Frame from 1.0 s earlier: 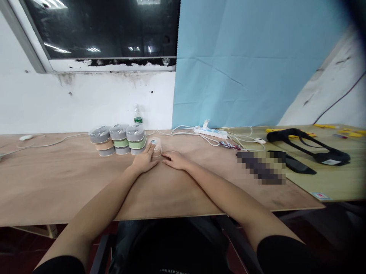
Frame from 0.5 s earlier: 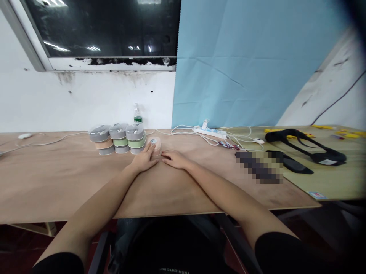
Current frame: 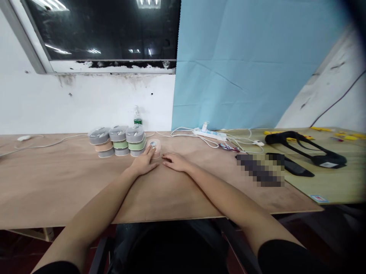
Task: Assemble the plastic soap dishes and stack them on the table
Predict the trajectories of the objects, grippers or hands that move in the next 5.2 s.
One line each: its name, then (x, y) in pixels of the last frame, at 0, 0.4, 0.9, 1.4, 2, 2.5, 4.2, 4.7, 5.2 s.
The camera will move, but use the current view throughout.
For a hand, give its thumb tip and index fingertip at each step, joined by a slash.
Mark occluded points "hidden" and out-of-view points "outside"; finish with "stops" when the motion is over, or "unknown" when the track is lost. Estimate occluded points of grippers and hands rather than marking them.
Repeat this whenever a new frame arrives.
clear plastic soap dish lid: (154, 146) (159, 148) (161, 150) (179, 142) (172, 146) (174, 140) stops
peach soap dish shell: (156, 153) (162, 154) (162, 157) (163, 155) (162, 156) (164, 156) (193, 135) (187, 139) (187, 140)
left hand: (158, 164)/(156, 148) (163, 169)/(165, 154) (159, 163)/(156, 148) (160, 166)/(157, 149) (159, 166)/(159, 155) (160, 166)/(160, 155) (159, 165)/(157, 150) (159, 165)/(158, 153) (160, 166)/(159, 154)
right hand: (163, 164)/(161, 158) (168, 153)/(166, 145) (164, 160)/(162, 148) (186, 138)/(181, 141) (179, 150)/(178, 147) (173, 146)/(172, 144) (202, 134)/(191, 138) (193, 136)/(187, 143) (191, 140)/(190, 145)

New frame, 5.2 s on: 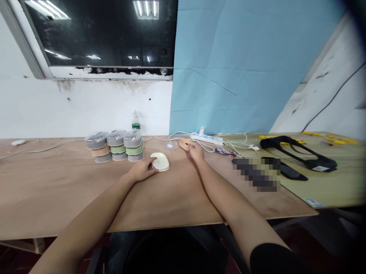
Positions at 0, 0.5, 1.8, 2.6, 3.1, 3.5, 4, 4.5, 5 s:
peach soap dish shell: (185, 145) (182, 144) (176, 144) stops
cream soap dish tray: (161, 161) (160, 162) (160, 152) (197, 138) (191, 145) (190, 146) (190, 145) stops
clear plastic soap dish lid: (133, 136) (133, 136) (133, 136) (133, 136) (135, 136) (133, 139) (133, 139) (161, 151) (165, 164)
gray soap dish shell: (133, 141) (133, 141) (133, 141) (133, 141) (135, 140) (134, 143) (135, 143) (162, 155) (166, 168)
left hand: (157, 171)/(157, 158) (157, 172)/(159, 163) (156, 163)/(155, 161) (136, 146)/(130, 136) (135, 148)/(130, 137) (138, 149)/(128, 137) (138, 148)/(131, 138) (160, 167)/(158, 153) (162, 175)/(161, 161)
right hand: (189, 144)/(188, 149) (184, 151)/(186, 147) (169, 154)/(167, 142) (202, 147)/(200, 147) (198, 148)/(199, 147) (193, 149)/(193, 146) (192, 149)/(195, 146) (190, 149)/(192, 145) (190, 151)/(190, 149)

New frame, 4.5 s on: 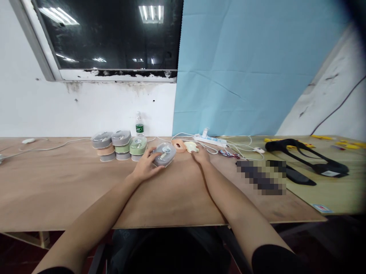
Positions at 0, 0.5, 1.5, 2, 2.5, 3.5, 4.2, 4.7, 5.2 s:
clear plastic soap dish lid: (164, 151) (168, 164) (162, 150) (157, 152) (169, 147) (164, 145) stops
gray soap dish shell: (165, 155) (168, 168) (164, 168) (164, 168) (165, 167) (162, 164) (161, 155) (179, 142) (177, 142)
left hand: (163, 167)/(161, 154) (164, 175)/(164, 161) (152, 154)/(154, 151) (141, 147)/(150, 153) (164, 172)/(164, 162) (162, 170)/(161, 159) (153, 156)/(155, 149) (159, 162)/(157, 150) (161, 170)/(161, 164)
right hand: (192, 151)/(195, 147) (193, 152)/(193, 150) (175, 151)/(173, 142) (169, 154)/(166, 150) (174, 150)/(174, 146) (171, 156)/(169, 154) (172, 155)/(168, 148) (180, 148)/(183, 141) (182, 147)/(182, 143)

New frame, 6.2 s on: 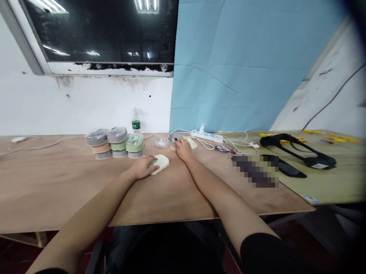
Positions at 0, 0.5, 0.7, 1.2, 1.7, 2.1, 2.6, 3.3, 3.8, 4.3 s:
cream soap dish tray: (160, 164) (160, 163) (159, 161) (160, 162) (160, 162) (159, 162) (160, 162) (160, 160) (158, 150) (194, 138)
left hand: (158, 167)/(158, 160) (160, 175)/(158, 158) (159, 171)/(158, 156) (160, 171)/(158, 157) (160, 171)/(159, 157) (160, 171)/(159, 157) (161, 171)/(159, 158) (160, 168)/(159, 157) (151, 153)/(153, 152) (136, 146)/(131, 138)
right hand: (178, 145)/(174, 143) (177, 143)/(177, 138) (177, 143)/(176, 138) (179, 144)/(177, 143) (177, 144)/(177, 143) (178, 144)/(177, 144) (177, 144)/(177, 144) (176, 146)/(176, 143) (162, 153)/(160, 146) (198, 139)/(200, 140)

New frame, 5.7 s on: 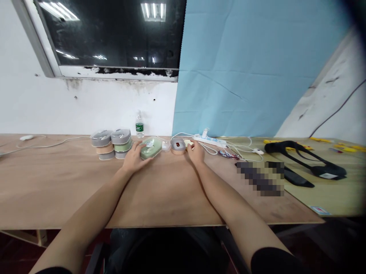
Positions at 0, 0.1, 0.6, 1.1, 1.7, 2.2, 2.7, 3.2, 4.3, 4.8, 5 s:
clear plastic soap dish lid: (150, 145) (157, 153) (163, 159) (163, 159) (162, 160) (155, 145) (156, 144) (159, 149) (163, 145) stops
green soap dish shell: (151, 150) (157, 157) (163, 163) (163, 163) (162, 164) (155, 148) (158, 153) (159, 165) (157, 166) (157, 166) (154, 162)
cream soap dish tray: hidden hidden hidden hidden hidden (156, 154) (157, 158) (156, 170) hidden hidden hidden
left hand: (151, 158)/(146, 144) (156, 165)/(153, 150) (162, 171)/(160, 156) (162, 173)/(161, 155) (160, 175)/(158, 154) (149, 149)/(147, 147) (149, 150)/(147, 147) (149, 152)/(154, 154) (148, 149)/(153, 156) (147, 148)/(153, 157) (143, 146)/(150, 154)
right hand: (189, 144)/(190, 140) (184, 146)/(184, 141) (181, 148)/(180, 147) (179, 149)/(180, 149) (182, 148)/(180, 147) (166, 154)/(165, 144) (168, 153)/(167, 146) (171, 151)/(165, 147) (167, 152)/(168, 142) (166, 152)/(166, 142) (164, 153)/(163, 145)

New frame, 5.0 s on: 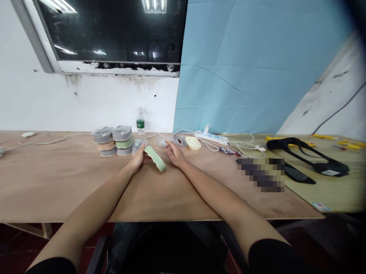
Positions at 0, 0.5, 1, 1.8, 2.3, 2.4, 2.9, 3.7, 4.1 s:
green soap dish shell: (156, 158) (156, 159) (156, 154) (165, 155) (185, 137) (182, 138) (180, 139) (179, 138) (179, 134)
left hand: (144, 142)/(151, 151) (155, 153)/(150, 143) (157, 157)/(150, 141) (157, 154)/(152, 144) (157, 156)/(153, 145) stops
right hand: (165, 150)/(165, 141) (159, 165)/(156, 149) (157, 165)/(157, 146) (169, 151)/(166, 143) (194, 138)/(189, 138) (193, 136)/(188, 140) (180, 143)/(185, 138) (178, 143)/(182, 138) (180, 143)/(180, 139)

